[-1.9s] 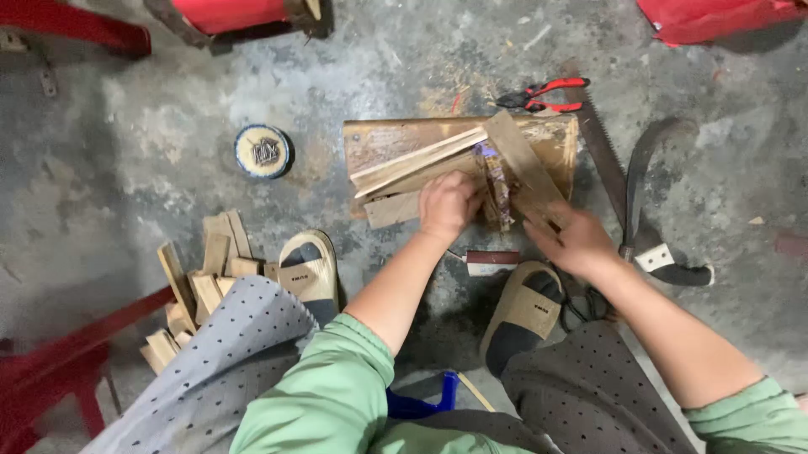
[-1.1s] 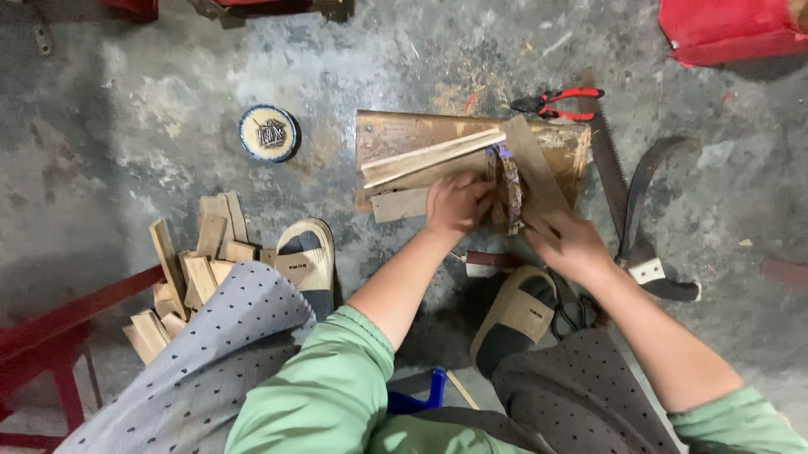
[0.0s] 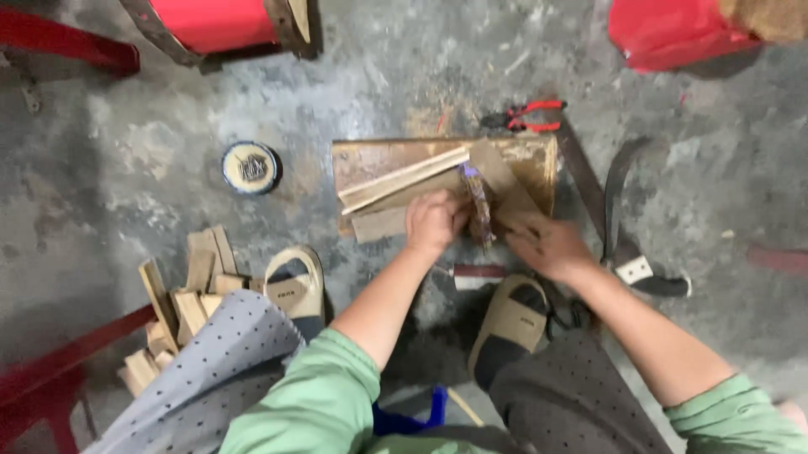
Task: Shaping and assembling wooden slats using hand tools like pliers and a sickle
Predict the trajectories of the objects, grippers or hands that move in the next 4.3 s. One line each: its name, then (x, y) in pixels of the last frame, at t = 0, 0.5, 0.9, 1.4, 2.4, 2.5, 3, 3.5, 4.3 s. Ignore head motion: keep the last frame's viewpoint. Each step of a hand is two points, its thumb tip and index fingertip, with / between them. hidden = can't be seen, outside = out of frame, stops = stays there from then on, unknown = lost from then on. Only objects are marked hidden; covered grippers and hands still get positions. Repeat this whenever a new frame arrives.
wooden slat assembly on a ring: (420, 193) (419, 192) (418, 192) (416, 189) (410, 184) (410, 184) (406, 186) (403, 179) (424, 186)
gray-brown wooden slat: (505, 187) (504, 194) (504, 193) (502, 193) (518, 196) (518, 196) (518, 196) (542, 180) (517, 196)
left hand: (469, 212)/(464, 208) (468, 210)/(462, 210) (470, 208)/(460, 213) (469, 205)/(455, 213) (440, 232)/(452, 222) (439, 231)/(451, 220) (437, 230)/(445, 221) (423, 226)/(423, 205) (185, 188)/(174, 165)
right hand: (508, 235)/(506, 214) (516, 247)/(518, 222) (511, 235)/(510, 213) (500, 232)/(506, 220) (583, 274)/(610, 262) (582, 277)/(604, 270) (546, 238)/(557, 217) (542, 228)/(565, 199) (475, 231)/(486, 196)

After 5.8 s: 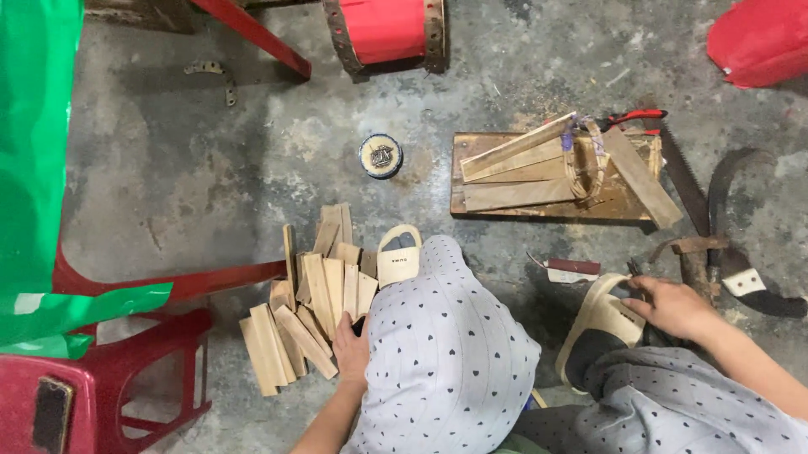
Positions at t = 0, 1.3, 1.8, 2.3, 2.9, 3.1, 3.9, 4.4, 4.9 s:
wooden slat assembly on a ring: (533, 170) (533, 170) (533, 170) (533, 174) (523, 179) stops
light wooden slat: hidden (301, 223) (523, 159) (658, 112) (602, 136) (607, 138) (613, 162) (603, 167) (598, 167)
left hand: (376, 341)/(368, 314) (310, 213)/(282, 205) (522, 147)/(531, 106) (502, 145)/(499, 130) (469, 179)/(464, 163) (472, 175)/(465, 159) (472, 180)/(465, 172) (484, 198)/(468, 184) (486, 210)/(462, 177)
right hand: (623, 303)/(630, 284) (616, 287)/(624, 271) (556, 236)/(566, 157) (644, 147)/(649, 142) (588, 178)/(603, 163) (594, 180)/(606, 164) (591, 192)/(607, 182) (589, 197)/(605, 185) (584, 200)/(597, 186)

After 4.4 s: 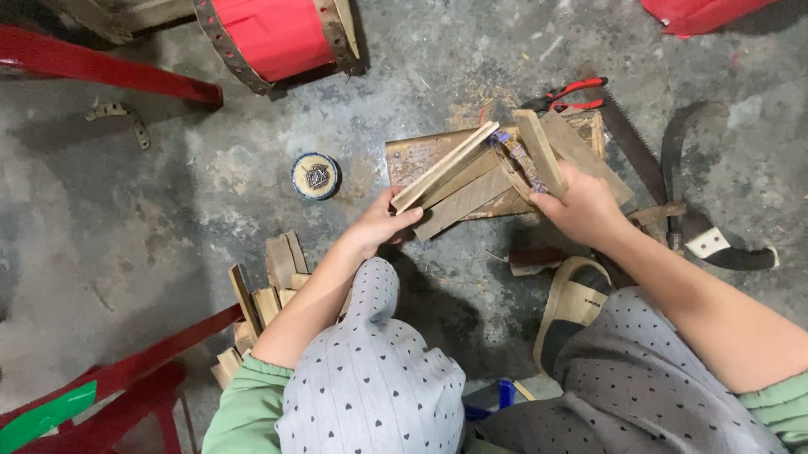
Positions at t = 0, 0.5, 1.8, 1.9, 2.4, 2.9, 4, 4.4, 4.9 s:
wooden slat assembly on a ring: (465, 180) (465, 179) (462, 182) (463, 182) (455, 178) (449, 168) (455, 164) stops
light wooden slat: (543, 158) (537, 159) (582, 154) (589, 157) (599, 169) (599, 158) (447, 72) (390, 121) (388, 138)
red-handled pliers: (564, 97) (564, 97) (564, 97) (564, 97) (564, 97) (564, 97) (564, 97) (555, 100) (549, 106)
left hand: (424, 211)/(409, 194) (428, 224)/(400, 188) (412, 213)/(407, 192) (413, 214)/(407, 192) (403, 202)/(395, 180) (402, 208)/(392, 179) (453, 139)/(455, 135) (398, 168)/(399, 170) (389, 181)/(391, 185)
right hand: (532, 193)/(548, 176) (527, 198)/(540, 178) (555, 168)/(556, 172) (577, 152)/(560, 172) (590, 163)/(582, 163) (592, 157)/(590, 158) (619, 55)/(618, 54) (602, 110)/(589, 109) (584, 106)/(570, 105)

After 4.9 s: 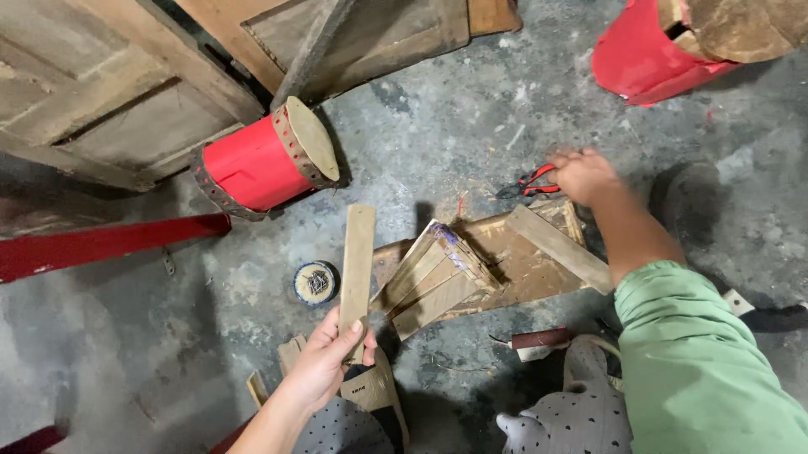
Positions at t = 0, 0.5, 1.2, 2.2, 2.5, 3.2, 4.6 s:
light wooden slat: (357, 280) (369, 288) (374, 323) (464, 360) (455, 346) (458, 359) (447, 392)
red-handled pliers: (532, 184) (584, 153) (501, 285) (583, 291) (558, 308) (545, 300) (549, 325)
left hand: (361, 323)/(365, 324) (358, 323)/(379, 333) (430, 341)/(425, 319) (462, 366)/(467, 396) (453, 361)/(461, 361) (452, 365)/(461, 376) (451, 396)/(453, 417)
right hand: (565, 185)/(552, 183) (587, 185)/(602, 170) (468, 355)/(473, 347) (556, 344)/(560, 312) (554, 349)/(565, 331) (550, 327)/(574, 278) (589, 317)/(578, 310)

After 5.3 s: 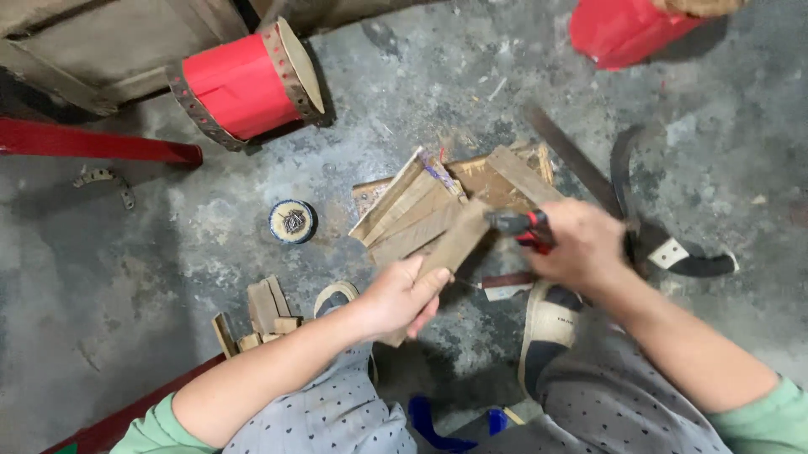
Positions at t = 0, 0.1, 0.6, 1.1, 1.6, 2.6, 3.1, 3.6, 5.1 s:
light wooden slat: (438, 267) (383, 247) (394, 231) (403, 218) (386, 208) (397, 210) (416, 216) (455, 207) (530, 215)
red-handled pliers: (528, 228) (547, 251) (535, 242) (484, 267) (478, 263) (542, 207) (530, 272) (512, 290) (512, 290)
rusty hammer: (619, 235) (619, 235) (619, 235) (619, 235) (619, 235) (619, 235) (619, 235) (619, 235) (616, 253)
left hand: (447, 263)/(434, 307) (388, 227)/(399, 249) (413, 245)/(413, 238) (437, 258)/(424, 231) (411, 248)/(400, 225) (380, 210)/(417, 218) (389, 220)/(422, 257) (444, 231)/(450, 225) (523, 243)/(521, 234)
right hand: (530, 250)/(539, 223) (557, 252)/(556, 228) (534, 274)/(523, 243) (492, 294)/(482, 243) (480, 301)/(485, 275) (538, 236)/(555, 227) (521, 288)/(527, 267) (562, 268)/(564, 261) (596, 281)/(602, 277)

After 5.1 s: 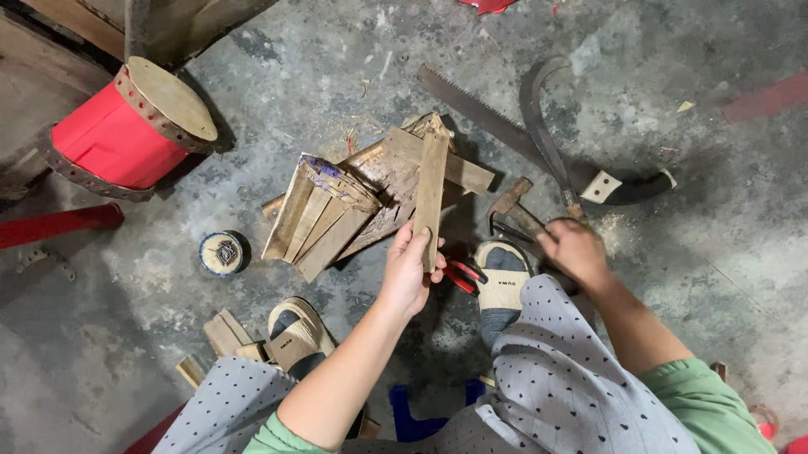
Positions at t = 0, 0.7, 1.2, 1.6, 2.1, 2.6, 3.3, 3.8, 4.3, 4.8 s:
light wooden slat: (429, 199) (425, 192) (432, 179) (439, 182) (432, 194) (414, 191) stops
rusty hammer: (523, 216) (493, 217) stops
curved sickle: (543, 139) (562, 125) (421, 250) (424, 241) (456, 179) (481, 148) (421, 209) (416, 221) (444, 182) (439, 191)
left hand: (427, 230)/(428, 220) (406, 218)/(420, 217) (398, 203)/(414, 201) (396, 227)/(406, 210) (392, 221)/(408, 214) (379, 219)/(393, 216) (380, 221)/(392, 225) (378, 220)/(390, 211) (376, 224)/(392, 219) (380, 223)/(395, 218)
right hand: (539, 238)/(547, 231) (588, 219)/(606, 205) (519, 292)/(528, 262) (524, 294)/(535, 269) (533, 255)/(552, 250) (546, 242)/(554, 248) (524, 268)/(537, 269) (525, 266)/(525, 250) (537, 252)/(545, 255) (531, 260)/(540, 260)

